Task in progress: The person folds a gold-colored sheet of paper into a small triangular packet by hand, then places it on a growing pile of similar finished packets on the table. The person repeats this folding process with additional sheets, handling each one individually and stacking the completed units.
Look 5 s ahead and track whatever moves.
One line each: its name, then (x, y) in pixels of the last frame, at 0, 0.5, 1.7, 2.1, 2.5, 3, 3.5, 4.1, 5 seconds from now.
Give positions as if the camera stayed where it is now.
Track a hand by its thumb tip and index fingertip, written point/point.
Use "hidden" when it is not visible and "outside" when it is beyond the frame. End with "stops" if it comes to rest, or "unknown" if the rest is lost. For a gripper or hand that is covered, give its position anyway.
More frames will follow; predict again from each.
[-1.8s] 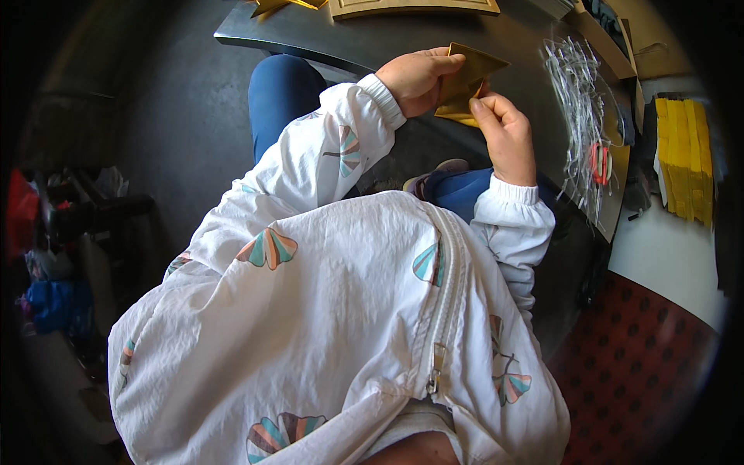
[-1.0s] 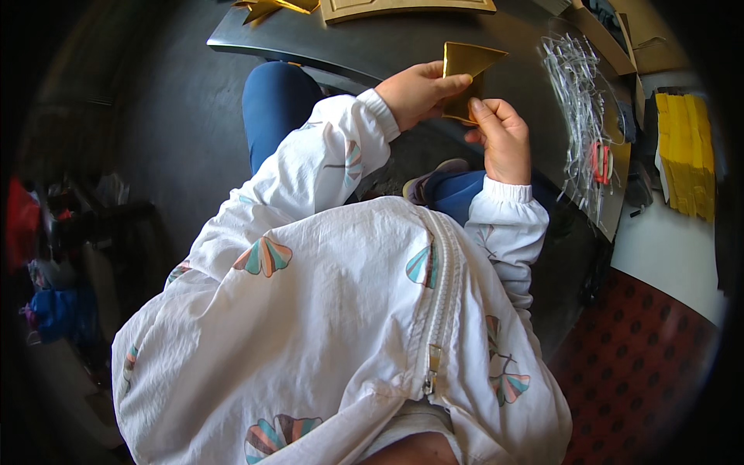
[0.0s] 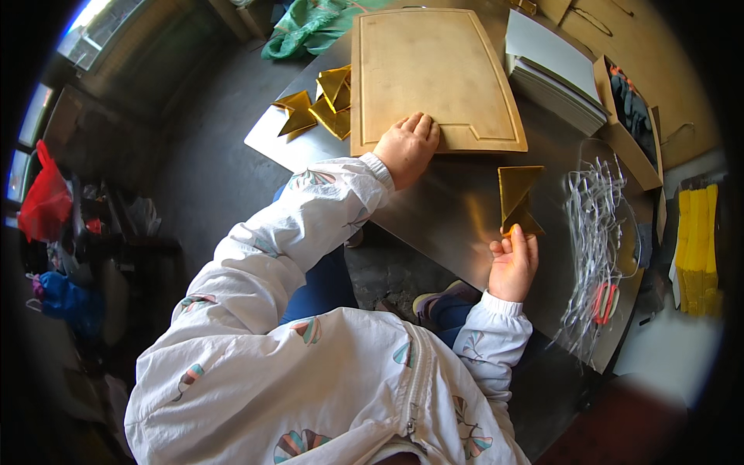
wooden cutting board: (432, 79) (477, 44) outside outside (418, 6) (401, 14) (391, 20) (396, 52) (408, 108)
folded gold paper packet: (517, 202) (458, 160) (456, 161) (456, 161) (456, 161) (456, 161) (456, 161) (456, 161) hidden
large pile of gold paper packets: hidden (430, 72) (430, 72) (420, 82) (466, 151) (482, 147) (527, 174) stops
small pile of gold paper packets: (320, 105) (320, 105) (320, 105) (320, 105) (320, 105) (320, 105) (334, 114) (424, 183) (449, 191)
left hand: (423, 149)/(433, 123) (407, 49)/(429, 45) outside outside (393, 37)/(416, 23) (371, 30)/(383, 19) (372, 39)/(380, 30) (367, 82)/(386, 68) (364, 105)/(382, 89)
right hand: (520, 225)/(516, 227) (476, 172)/(472, 177) (498, 131)/(513, 145) (387, 37)/(397, 23) (419, 114)/(424, 88) (426, 147)/(420, 100) (290, 117)/(314, 93) (397, 201)/(391, 147) (453, 255)/(445, 198)

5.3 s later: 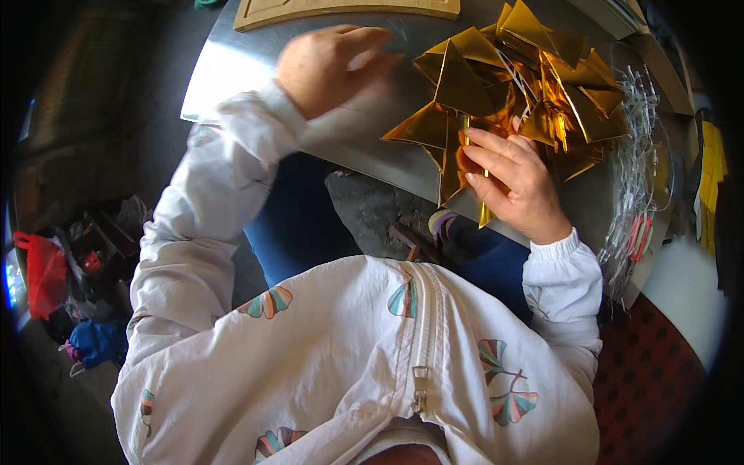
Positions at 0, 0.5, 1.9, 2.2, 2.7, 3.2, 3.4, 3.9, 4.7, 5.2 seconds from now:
nested stack of gold paper packets: hidden (446, 60) (432, 116) (412, 118) (446, 152) (465, 146) (469, 142) (489, 159) (517, 175) (514, 185)
left hand: (386, 63)/(386, 37) (446, 74)/(416, 47) (411, 128)/(423, 102) (398, 121)/(402, 109) (426, 133)/(431, 116) (419, 136)/(448, 115) (432, 158)/(450, 134) (464, 163)/(465, 139) (471, 148)/(478, 118) (472, 164)/(511, 152)
right hand: (472, 179)/(469, 151) (466, 151)/(461, 140) (475, 106)/(468, 102) (514, 193)/(535, 155) (512, 219)/(518, 208) (497, 148)/(506, 114) (489, 141)/(507, 101) (506, 163)/(519, 146) (539, 163)/(541, 162) (536, 160)/(537, 166)

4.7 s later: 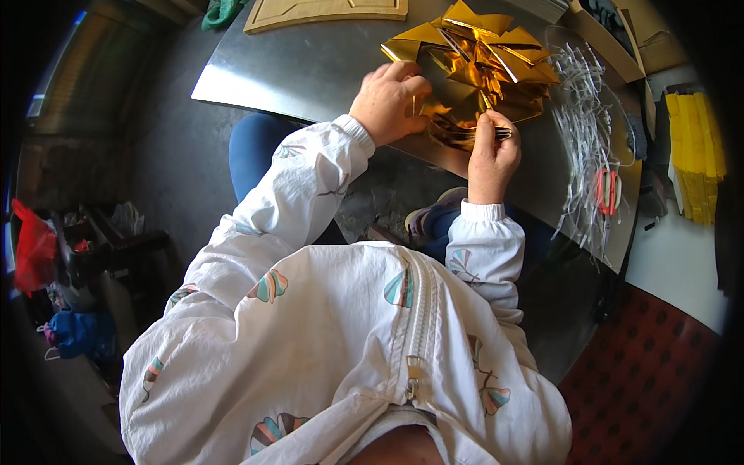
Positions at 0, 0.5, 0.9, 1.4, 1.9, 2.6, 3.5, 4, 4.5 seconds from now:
nested stack of gold paper packets: (467, 130) (464, 133) (466, 133) (454, 135) (442, 128) (445, 127) (457, 130) (461, 126) (490, 141)
left hand: (427, 115)/(429, 90) (424, 118)/(451, 99) (454, 153)/(461, 115) (411, 90)/(399, 61) (391, 79)/(389, 71) (395, 75)/(396, 76) (438, 103)/(445, 100) (444, 73)/(435, 61) (463, 109)/(462, 114)
right hand: (483, 115)/(487, 117) (480, 112)/(483, 120) (481, 112)/(506, 109) (472, 115)/(477, 116) (458, 107)/(470, 101) (462, 102)/(464, 113) (480, 103)/(491, 108) (475, 107)/(483, 111) (517, 123)/(518, 134)

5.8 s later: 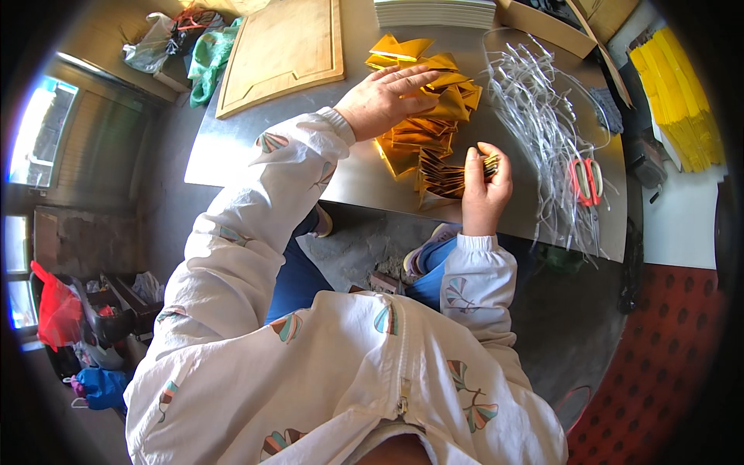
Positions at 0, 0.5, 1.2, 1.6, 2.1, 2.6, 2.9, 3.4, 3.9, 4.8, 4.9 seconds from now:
nested stack of gold paper packets: (453, 174) (442, 187) (461, 196) (463, 189) (468, 180) (462, 187) (461, 187) (478, 189) (469, 192) stops
left hand: (409, 106)/(436, 99) (405, 181)/(425, 177) (412, 54)/(381, 71) (414, 62)/(408, 69) (430, 158)/(432, 158) (382, 60)/(362, 58) (377, 55)/(372, 53) (437, 77)/(428, 85) (443, 73)/(421, 64) (416, 41)/(406, 36) (416, 30)/(403, 33)
right hand: (471, 150)/(480, 145) (456, 158)/(466, 145) (490, 165)/(486, 163) (488, 159)/(488, 162) (505, 159)/(496, 163) (490, 161)/(491, 153) (490, 159)/(488, 161) (514, 168)/(510, 170) (499, 164)/(501, 153) (499, 162)/(494, 158) (501, 160)/(496, 159)

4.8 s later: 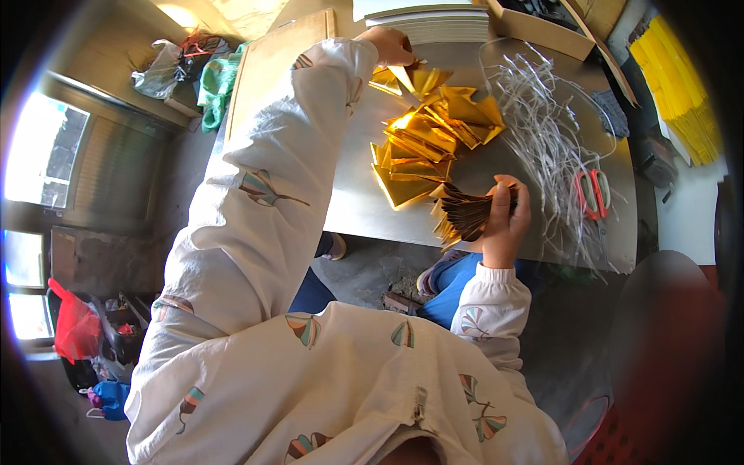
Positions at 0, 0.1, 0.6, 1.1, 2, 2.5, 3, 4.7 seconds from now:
nested stack of gold paper packets: (470, 214) (469, 214) (481, 205) (476, 207) (479, 199) (475, 203) (480, 197) (467, 204)
left hand: (412, 63)/(403, 57) (410, 51)/(398, 55) (486, 179)/(449, 161) (467, 114)/(435, 103) (461, 115)/(450, 104) (444, 100)/(426, 87) (449, 136)/(444, 142) (409, 114)/(399, 105)
right hand: (500, 184)/(495, 180) (501, 182)/(497, 180) (510, 183)/(506, 185) (510, 186)/(509, 187) (514, 184)/(509, 187) (506, 182)/(514, 170) (516, 184)/(512, 183) (501, 183)/(496, 183)

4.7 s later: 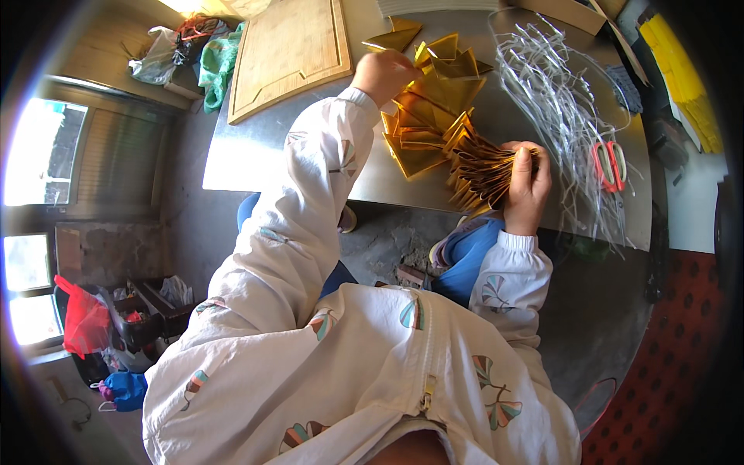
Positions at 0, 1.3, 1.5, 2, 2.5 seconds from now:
left hand: (421, 79)/(410, 70) (434, 91)/(435, 69) (436, 48)/(426, 43) (459, 142)/(458, 140) (417, 98)/(401, 103)

